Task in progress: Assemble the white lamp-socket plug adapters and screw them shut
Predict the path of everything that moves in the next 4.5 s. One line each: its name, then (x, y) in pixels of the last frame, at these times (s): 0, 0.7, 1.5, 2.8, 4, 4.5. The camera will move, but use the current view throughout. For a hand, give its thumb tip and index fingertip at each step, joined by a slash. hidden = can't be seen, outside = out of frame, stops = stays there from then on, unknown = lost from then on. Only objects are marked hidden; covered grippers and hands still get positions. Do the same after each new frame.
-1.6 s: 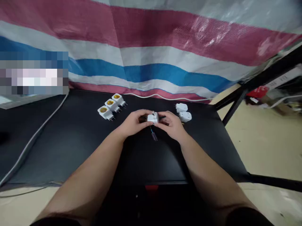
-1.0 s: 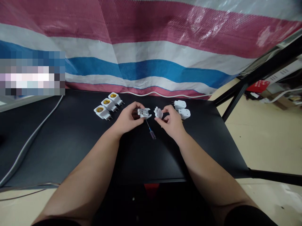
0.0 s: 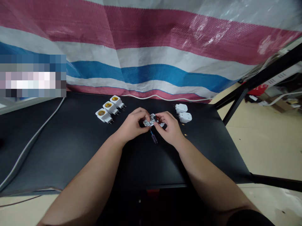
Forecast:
left hand: (149, 126)/(149, 123) (153, 131)/(153, 117) (153, 132)/(154, 118) (155, 131)/(156, 118) (150, 123)/(150, 114) (150, 123)/(150, 114)
right hand: (156, 122)/(155, 117) (158, 123)/(154, 120) (156, 125)/(154, 122) (156, 123)/(154, 124) (192, 136)/(190, 133) (185, 135)/(184, 139)

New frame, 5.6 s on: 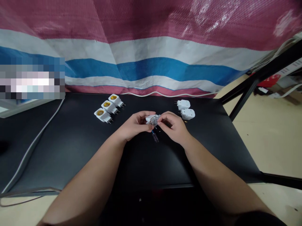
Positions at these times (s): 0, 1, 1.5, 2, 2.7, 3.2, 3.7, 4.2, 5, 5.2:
small black switch piece: (159, 131) (159, 131) (159, 131) (159, 131) (159, 131) (159, 131) (159, 131) (159, 131) (161, 129) (161, 119)
left hand: (155, 129)/(156, 115) (157, 130)/(159, 115) (158, 130)/(159, 114) (158, 129)/(159, 114) (158, 129)/(160, 115) (157, 129)/(159, 113) (158, 128)/(159, 112) (157, 128)/(160, 114) (152, 121)/(153, 110) (152, 121)/(153, 110)
right hand: (159, 122)/(158, 123) (159, 120)/(160, 120) (159, 120)/(160, 120) (160, 119)/(160, 121) (158, 121)/(160, 122) (159, 119)/(159, 119) (159, 119)/(163, 118) (159, 120)/(165, 119) (161, 130)/(161, 132) (162, 120)/(161, 121)

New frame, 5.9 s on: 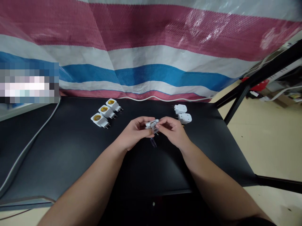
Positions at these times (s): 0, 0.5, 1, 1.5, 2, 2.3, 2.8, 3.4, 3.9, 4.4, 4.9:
small black switch piece: hidden hidden hidden hidden hidden (155, 133) (159, 124) stops
left hand: (157, 132)/(156, 120) (158, 134)/(158, 122) (159, 135)/(161, 123) (158, 133)/(160, 123) (157, 129)/(156, 121) (152, 124)/(150, 117) (156, 126)/(153, 119) stops

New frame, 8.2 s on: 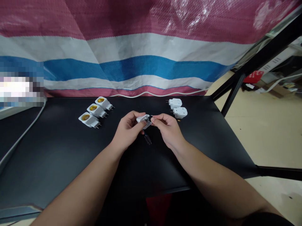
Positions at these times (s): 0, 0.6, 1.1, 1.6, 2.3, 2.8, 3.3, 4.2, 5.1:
left hand: (150, 122)/(146, 116) (150, 122)/(146, 116) (150, 122)/(146, 117) (151, 125)/(146, 117) (150, 124)/(146, 117) (150, 124)/(146, 117) (151, 128)/(146, 118) (150, 125)/(146, 117) (144, 122)/(148, 119)
right hand: (149, 118)/(152, 118) (148, 119)/(151, 119) (148, 120)/(153, 120) (148, 120)/(152, 121) (148, 120)/(152, 121) (147, 121)/(153, 121) (147, 122)/(152, 123) (148, 120)/(152, 121) (149, 120)/(159, 124)

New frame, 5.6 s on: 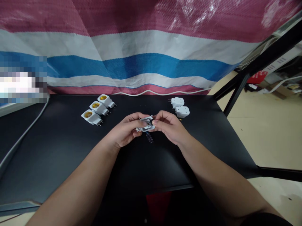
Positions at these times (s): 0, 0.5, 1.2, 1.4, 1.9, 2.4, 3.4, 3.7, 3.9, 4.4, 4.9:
white adapter body half with plug pins: (146, 124) (147, 122) (140, 116) (140, 116) (141, 115) (142, 117) (146, 122) stops
white adapter cover half: hidden hidden (156, 121) (157, 116) (157, 112) (156, 112) (148, 119) stops
small black switch piece: (151, 122) (151, 120) (145, 112) (146, 113) (148, 114) (150, 116) hidden hidden hidden hidden hidden
left hand: (149, 125)/(150, 119) (149, 124)/(150, 117) (142, 114)/(140, 110) (143, 115)/(140, 110) (147, 122)/(144, 109) (149, 126)/(147, 112) (151, 129)/(152, 117) (150, 121)/(151, 116) (150, 125)/(150, 114) (151, 128)/(151, 115) (151, 128)/(151, 115)
right hand: (151, 122)/(156, 123) (151, 120)/(155, 121) (156, 127)/(153, 123) (160, 123)/(157, 119) (161, 120)/(159, 116) (159, 121)/(160, 115) (155, 127)/(151, 123) (154, 127)/(150, 123) (153, 126)/(150, 118) stops

